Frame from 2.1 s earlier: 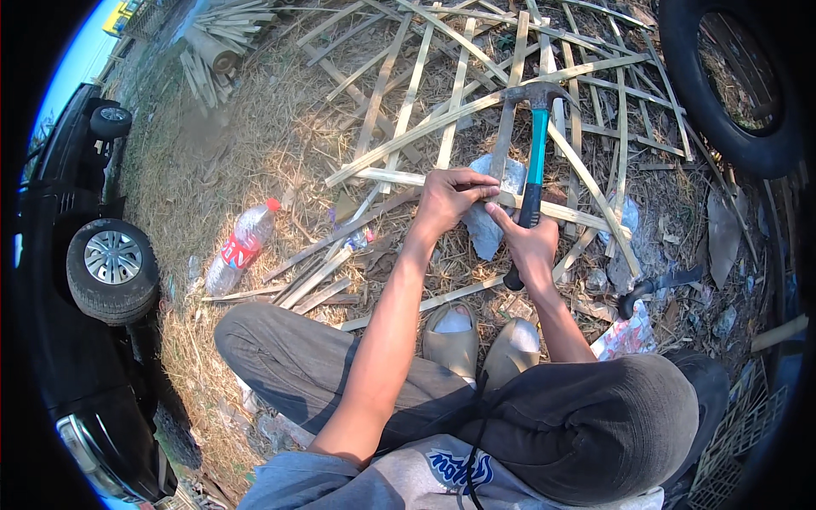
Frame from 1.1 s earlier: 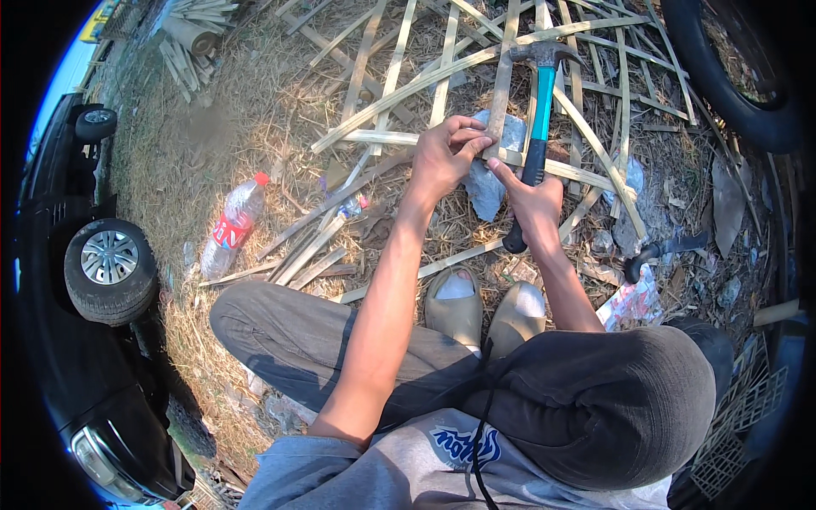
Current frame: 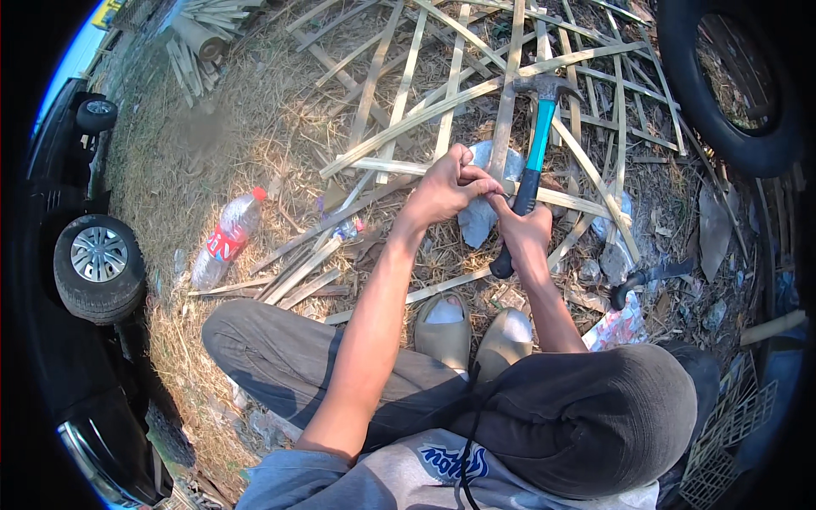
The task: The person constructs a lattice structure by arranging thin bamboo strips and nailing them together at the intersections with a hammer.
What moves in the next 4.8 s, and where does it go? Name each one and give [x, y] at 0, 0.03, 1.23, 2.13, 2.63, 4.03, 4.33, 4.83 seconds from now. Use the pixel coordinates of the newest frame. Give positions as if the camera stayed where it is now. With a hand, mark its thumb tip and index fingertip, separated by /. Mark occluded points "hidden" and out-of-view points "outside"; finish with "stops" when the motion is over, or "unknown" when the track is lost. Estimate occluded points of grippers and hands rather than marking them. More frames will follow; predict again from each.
claw hammer with teal and black handle: [534, 163] [534, 163] [537, 162] [541, 165] [543, 165] [546, 178] [578, 240] [559, 245]
left hand: [492, 181]/[465, 168] [492, 182]/[465, 168] [491, 174]/[465, 163] [468, 151]/[448, 146] [483, 162]/[475, 143] [483, 176]/[489, 170] [488, 174]/[496, 166] [489, 174]/[497, 163]
right hand: [489, 198]/[501, 222] [490, 197]/[501, 221] [495, 189]/[499, 209] [500, 187]/[510, 210] [498, 184]/[509, 207] [530, 196]/[528, 229] [562, 264]/[561, 296] [563, 267]/[544, 304]

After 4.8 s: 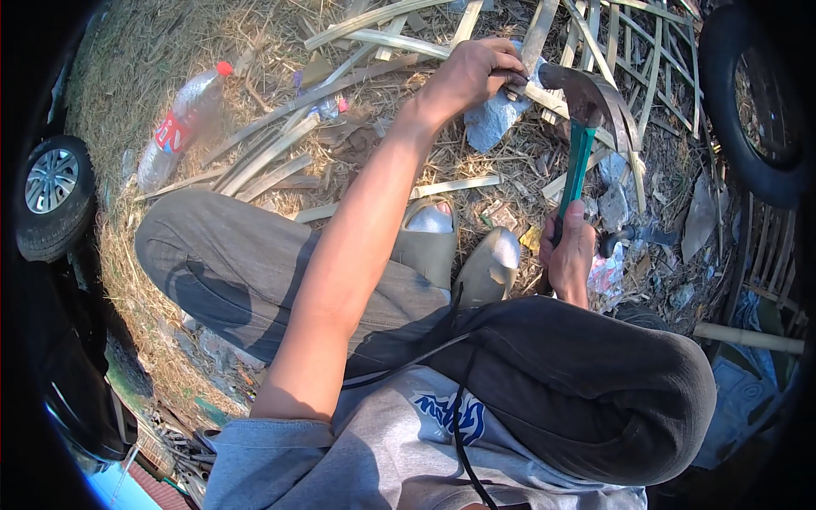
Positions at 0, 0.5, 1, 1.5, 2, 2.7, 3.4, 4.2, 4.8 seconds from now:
claw hammer with teal and black handle: [576, 172] [569, 164] [581, 161] [579, 165] [570, 155] [593, 158] [594, 151] [575, 158] [624, 160]
left hand: [512, 77]/[524, 68] [511, 74]/[524, 66] [508, 77]/[521, 67] [515, 92]/[530, 77] [518, 93]/[526, 62] [521, 89]/[543, 62] [517, 94]/[537, 62] [496, 107]/[535, 58] [488, 114]/[533, 65]
right hand: [579, 197]/[545, 232] [575, 192]/[549, 228] [581, 190]/[553, 227] [583, 192]/[553, 232] [583, 178]/[566, 230] [611, 179]/[593, 226] [613, 174]/[601, 218] [609, 182]/[592, 225] [627, 179]/[603, 219]

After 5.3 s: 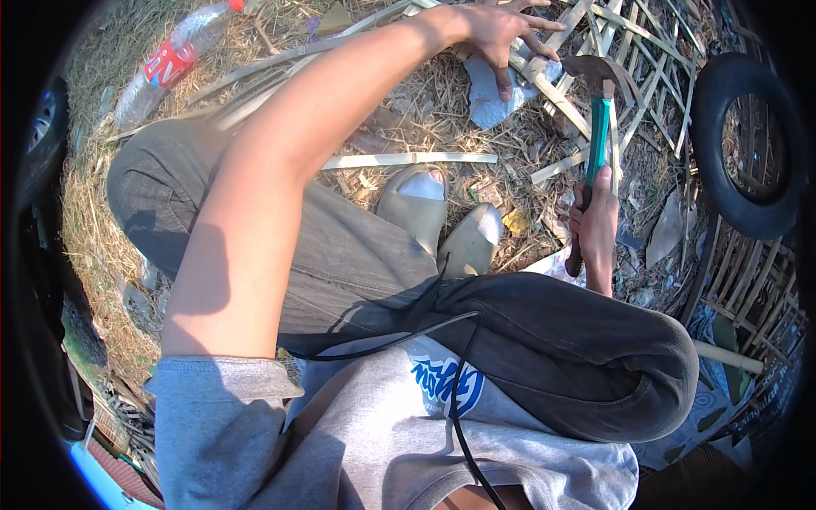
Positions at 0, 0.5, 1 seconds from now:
claw hammer with teal and black handle: [598, 147] [553, 147] [572, 146]
right hand: [619, 170]/[589, 206] [571, 166]/[555, 208] [584, 159]/[566, 208]

